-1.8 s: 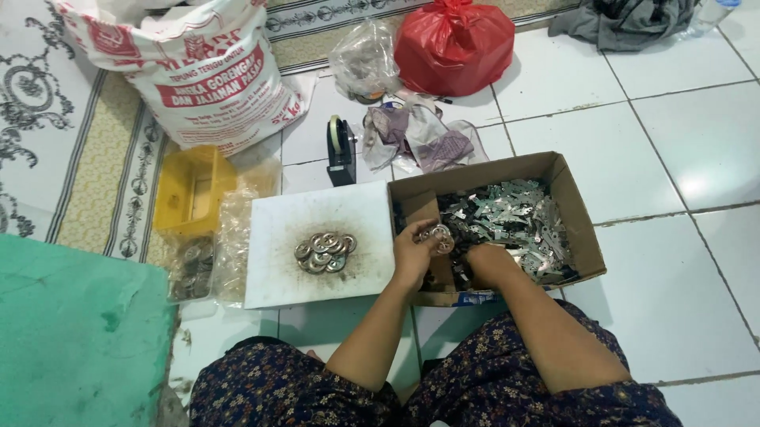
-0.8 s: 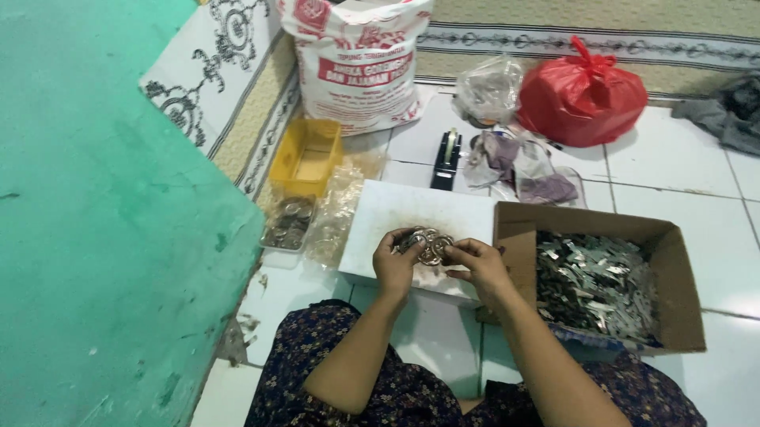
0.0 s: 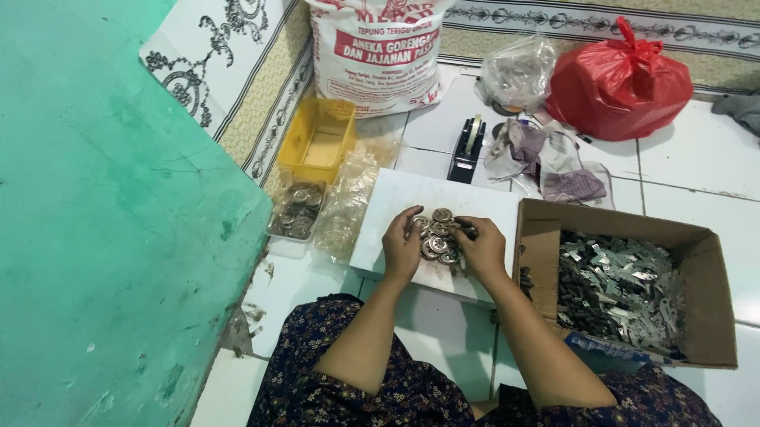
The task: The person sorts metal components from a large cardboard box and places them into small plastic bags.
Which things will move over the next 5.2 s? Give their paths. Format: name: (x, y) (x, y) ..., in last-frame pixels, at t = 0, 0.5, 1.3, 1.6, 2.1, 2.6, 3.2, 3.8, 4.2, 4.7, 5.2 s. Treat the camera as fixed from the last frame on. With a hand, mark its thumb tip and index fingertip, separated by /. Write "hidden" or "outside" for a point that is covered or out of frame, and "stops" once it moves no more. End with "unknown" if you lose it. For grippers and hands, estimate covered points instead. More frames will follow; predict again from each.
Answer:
left hand: (417, 224)/(420, 210) (521, 246)/(529, 235) (606, 304)/(623, 274) (591, 324)/(594, 306) (601, 296)/(618, 269) (590, 304)/(583, 301) (605, 303)/(613, 279) (589, 267)/(593, 262) (594, 276)/(591, 263) (600, 261)/(578, 246) (594, 262)/(582, 251)
right hand: (453, 231)/(459, 219) (549, 249)/(549, 237) (602, 301)/(624, 275) (616, 325)/(611, 308) (607, 293)/(631, 266) (604, 330)/(590, 312) (608, 308)/(615, 283) (627, 281)/(625, 264) (615, 273)/(618, 267) (636, 268)/(639, 261) (624, 287)/(642, 276)

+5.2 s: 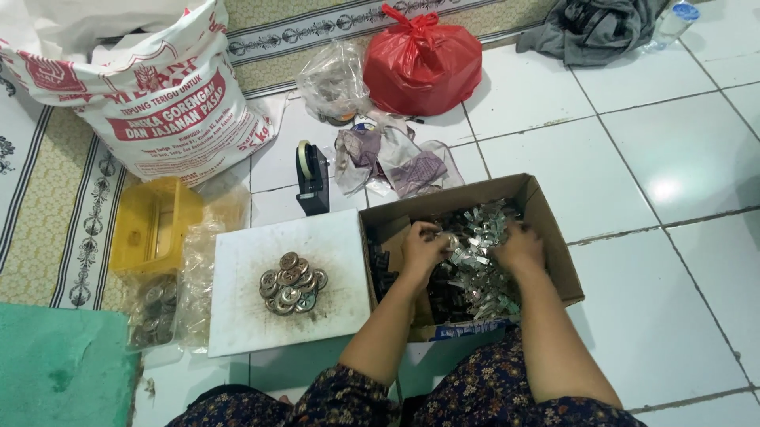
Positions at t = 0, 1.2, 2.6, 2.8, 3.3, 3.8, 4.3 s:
round metal disc: (446, 241) hidden hidden hidden hidden (423, 244) (281, 282)
round metal disc: hidden hidden (499, 220) (489, 222) (497, 228) (443, 236) (324, 273)
left hand: (447, 238)/(438, 230) (466, 245)/(464, 232) (470, 222)/(459, 221) (463, 220)/(451, 222) (462, 227)/(459, 224) (425, 224)/(426, 222) (289, 274)/(280, 266)
right hand: (491, 245)/(505, 227) (484, 236)/(488, 227) (495, 221)/(505, 213) (488, 223)/(497, 215) (494, 228)/(503, 222) (443, 233)/(450, 229) (319, 276)/(326, 265)

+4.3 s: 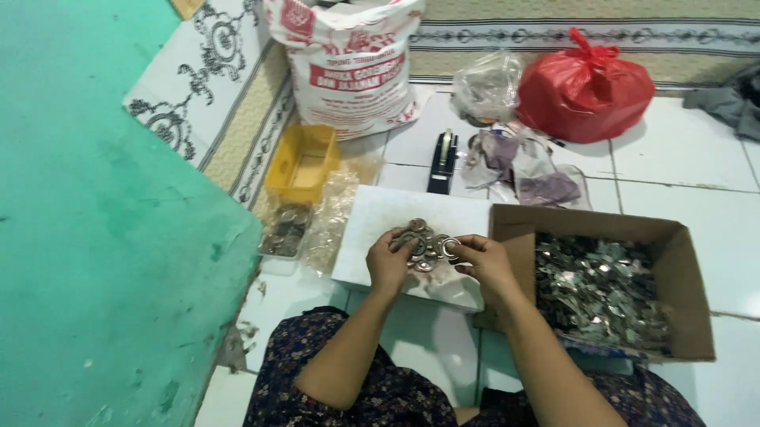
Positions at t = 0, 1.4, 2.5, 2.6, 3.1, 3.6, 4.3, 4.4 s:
left hand: (414, 239)/(406, 230) (505, 258)/(517, 244) (601, 292)/(591, 284) (592, 337)/(573, 317) (576, 271)/(574, 259) (590, 321)/(603, 288) (582, 287)/(569, 249) (573, 288)/(567, 247)
right hand: (447, 248)/(451, 242) (523, 250)/(523, 236) (638, 310)/(652, 301) (614, 328)/(626, 316) (623, 295)/(635, 269) (606, 312)/(630, 283) (623, 325)/(622, 301) (622, 319)/(628, 293)

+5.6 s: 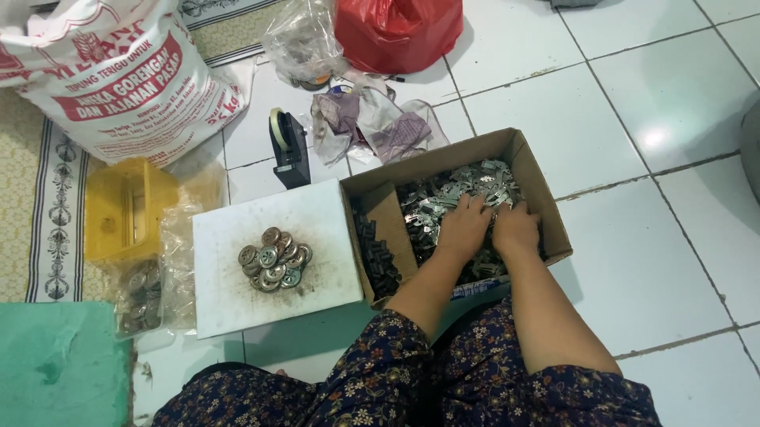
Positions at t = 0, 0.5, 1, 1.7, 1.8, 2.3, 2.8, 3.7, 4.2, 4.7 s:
round metal disc: hidden hidden hidden (455, 223) (454, 222) (385, 246) (258, 274) hidden hidden hidden
left hand: (478, 221)/(486, 214) (471, 223)/(466, 218) (458, 215)/(464, 204) (460, 217)/(458, 218) (450, 219)/(450, 218) (376, 251)/(376, 235) (259, 279)/(257, 262) (249, 271)/(237, 255) (340, 252)/(340, 236) (482, 264)/(483, 252)
right hand: (506, 224)/(507, 213) (509, 230)/(512, 211) (491, 210)/(500, 193) (487, 210)/(491, 194) (489, 223)/(491, 204) (490, 226)/(487, 215) (279, 278)/(285, 251) (281, 256)/(278, 237) (381, 231)/(372, 212) (502, 221)/(499, 210)

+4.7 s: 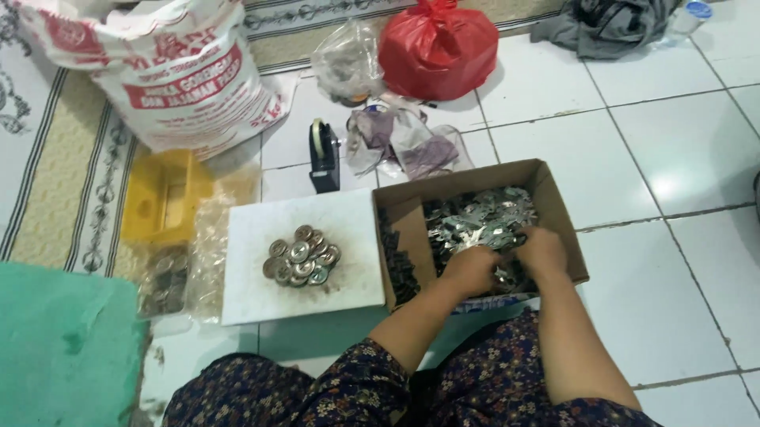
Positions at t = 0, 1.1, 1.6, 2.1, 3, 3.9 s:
round metal disc: hidden hidden hidden (471, 238) (474, 235) (443, 237)
left hand: (499, 282)/(499, 271) (503, 264)/(505, 253) (488, 232)/(478, 221) (475, 239)/(469, 228) (484, 233)/(475, 225) (461, 244)/(449, 223)
right hand: (518, 245)/(516, 234) (527, 241)/(532, 242) (510, 232)/(516, 225) (508, 264)/(520, 258) (491, 233)/(493, 222) (479, 231)/(483, 225)

